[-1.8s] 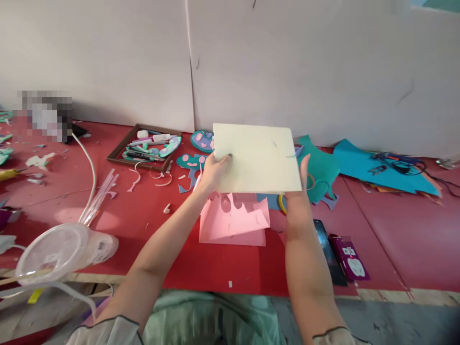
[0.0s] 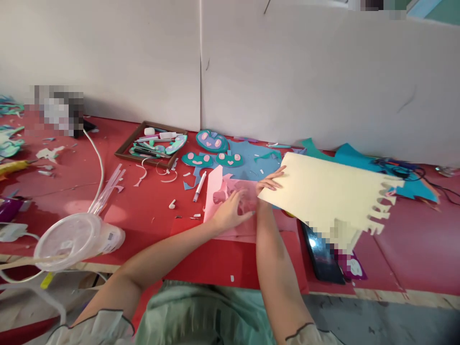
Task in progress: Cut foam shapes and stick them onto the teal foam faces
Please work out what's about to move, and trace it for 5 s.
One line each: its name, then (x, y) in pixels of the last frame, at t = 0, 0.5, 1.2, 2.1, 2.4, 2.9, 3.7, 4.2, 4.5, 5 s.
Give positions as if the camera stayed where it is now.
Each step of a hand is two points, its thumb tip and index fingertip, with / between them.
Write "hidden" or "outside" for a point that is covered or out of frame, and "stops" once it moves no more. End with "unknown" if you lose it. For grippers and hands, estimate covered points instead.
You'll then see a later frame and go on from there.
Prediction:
pale yellow foam sheet: (327, 196) (259, 137) (269, 138) (252, 138) (255, 136) (258, 142) (271, 142) (235, 176) (242, 199) (241, 198)
pink foam sheet with cut-outs: (234, 201) (236, 207) (236, 207) (236, 207) (236, 207) (236, 207) (233, 207) (235, 219) (237, 231) (237, 231)
left hand: (252, 212)/(250, 193) (247, 170)/(247, 165) (248, 171)/(250, 167) (244, 167)/(249, 168) (246, 167)/(248, 166) (247, 172)/(250, 168) (207, 192)/(217, 182) (219, 206)/(222, 197) (215, 210)/(223, 198) (199, 189)/(197, 190)
right hand: (280, 179)/(285, 167) (282, 173)/(271, 163) (291, 176)/(284, 167) (263, 165)/(258, 171) (277, 168)/(274, 171) (271, 165)/(260, 161) (272, 166)/(262, 166) (255, 176)/(256, 176) (258, 197)/(258, 196) (257, 196)/(257, 192)

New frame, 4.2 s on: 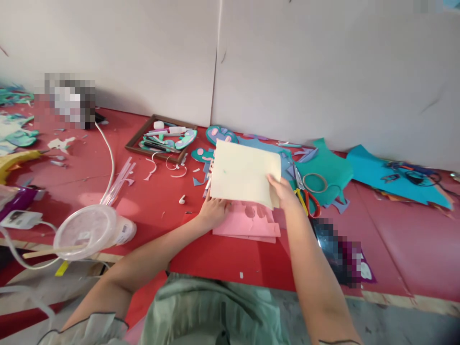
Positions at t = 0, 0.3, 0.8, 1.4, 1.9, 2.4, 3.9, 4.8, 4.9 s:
pale yellow foam sheet: (245, 173) (250, 197) (249, 196) (250, 196) (281, 149) (252, 196) (287, 184) (283, 198) (283, 198)
pink foam sheet with cut-outs: (243, 217) (224, 177) stops
left hand: (227, 203)/(230, 194) (223, 207)/(232, 196) (208, 185)/(205, 186) (227, 199)/(224, 201) (227, 227)/(231, 227) (218, 189)/(221, 192) unknown
right hand: (266, 175)/(266, 174) (267, 195)/(267, 194) (266, 195)/(266, 190) (270, 199)/(268, 195) (298, 175)/(300, 163) (280, 200)/(284, 208) (320, 206)/(315, 199) (313, 215)/(317, 211) (313, 215)/(316, 212)

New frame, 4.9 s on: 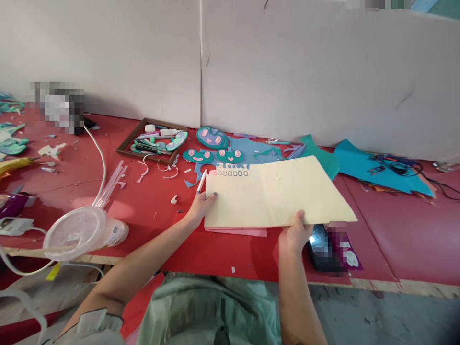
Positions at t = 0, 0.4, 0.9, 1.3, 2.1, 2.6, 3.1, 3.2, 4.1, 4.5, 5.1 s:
pale yellow foam sheet: (273, 195) (275, 199) (273, 202) (263, 204) stops
scissors with red and yellow handles: hidden hidden hidden hidden hidden hidden hidden hidden (282, 164) (277, 165) (265, 167)
white marker pen: (201, 182) (201, 182) (201, 182) (201, 182) (202, 178) (176, 165) stops
left hand: (220, 192)/(219, 196) (218, 198)/(216, 199) (215, 201)/(210, 186) (216, 203)/(209, 184) (197, 186)/(197, 188) (176, 170)/(175, 171) (211, 179)/(212, 176) (230, 196)/(231, 183) (237, 209)/(244, 204) (240, 214)/(245, 204) (228, 193)/(234, 191)
right hand: (299, 209)/(304, 206) (299, 215)/(306, 212) (295, 218)/(311, 214) (286, 189)/(302, 174) (234, 183)/(234, 184) (234, 183)/(233, 185) (234, 183)/(233, 185) (234, 184)/(232, 184) (279, 168)/(283, 169) unknown

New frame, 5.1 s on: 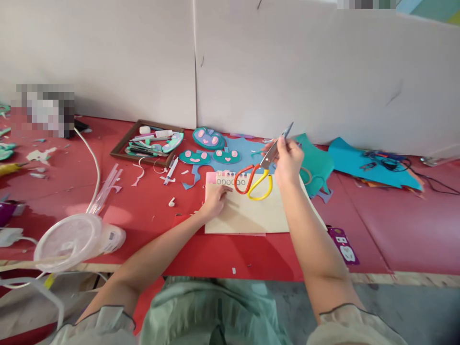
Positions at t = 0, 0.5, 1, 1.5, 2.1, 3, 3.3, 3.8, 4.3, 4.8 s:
pale yellow foam sheet: (262, 206) (262, 206) (262, 206) (262, 206) (268, 202) (252, 192) (252, 184) (264, 119) (238, 146) (241, 151)
scissors with red and yellow handles: (263, 168) (240, 179) (243, 180) (260, 181) (261, 180) (282, 195) (281, 197) (288, 185) (267, 176) (266, 177)
left hand: (226, 194)/(232, 192) (223, 184)/(220, 194) (230, 188)/(227, 193) (219, 184)/(219, 188) (222, 188)/(222, 187) (213, 182)/(211, 179) (215, 172)/(212, 174) (214, 158)/(214, 156) (218, 175)/(217, 173) (213, 164)/(213, 169)
right hand: (280, 135)/(275, 143) (254, 161)/(246, 164) (240, 186)/(232, 186) (268, 178)/(251, 192) (268, 175)/(256, 193) (303, 208)/(282, 216) (302, 210)/(279, 217) (298, 194)/(276, 201) (254, 178)/(261, 184) (258, 181)/(264, 179)

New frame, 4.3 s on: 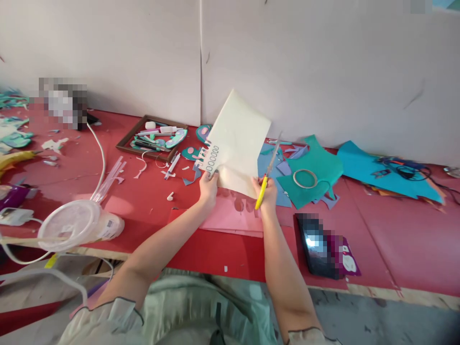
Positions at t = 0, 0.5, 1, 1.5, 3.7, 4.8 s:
pale yellow foam sheet: (237, 144) (241, 149) (239, 149) (231, 158) (215, 149) (219, 127)
scissors with red and yellow handles: (267, 176) (266, 177) (273, 177) (269, 176) (236, 181) (258, 157)
left hand: (217, 172)/(217, 170) (213, 161)/(213, 166) (223, 167)/(221, 167) (216, 178)/(217, 175) (213, 174)/(212, 173) (227, 140)/(226, 139)
right hand: (253, 178)/(261, 184) (258, 181)/(264, 179) (261, 178)/(270, 178) (260, 178)/(264, 174) (237, 177)/(225, 193) (241, 150)/(242, 154)

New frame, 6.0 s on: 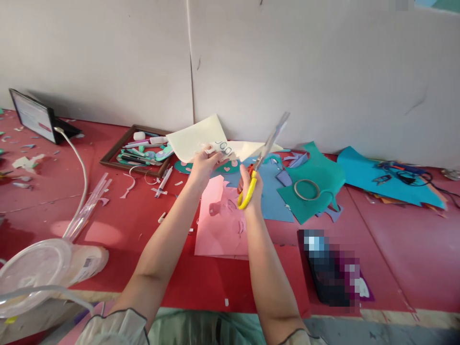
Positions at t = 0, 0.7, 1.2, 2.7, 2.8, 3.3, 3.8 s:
scissors with red and yellow handles: hidden (241, 187) (239, 183) (232, 184) stops
left hand: (225, 154)/(216, 151) (210, 141)/(202, 144) (219, 146)/(207, 148) (220, 147)/(218, 151) (223, 148)/(221, 151) stops

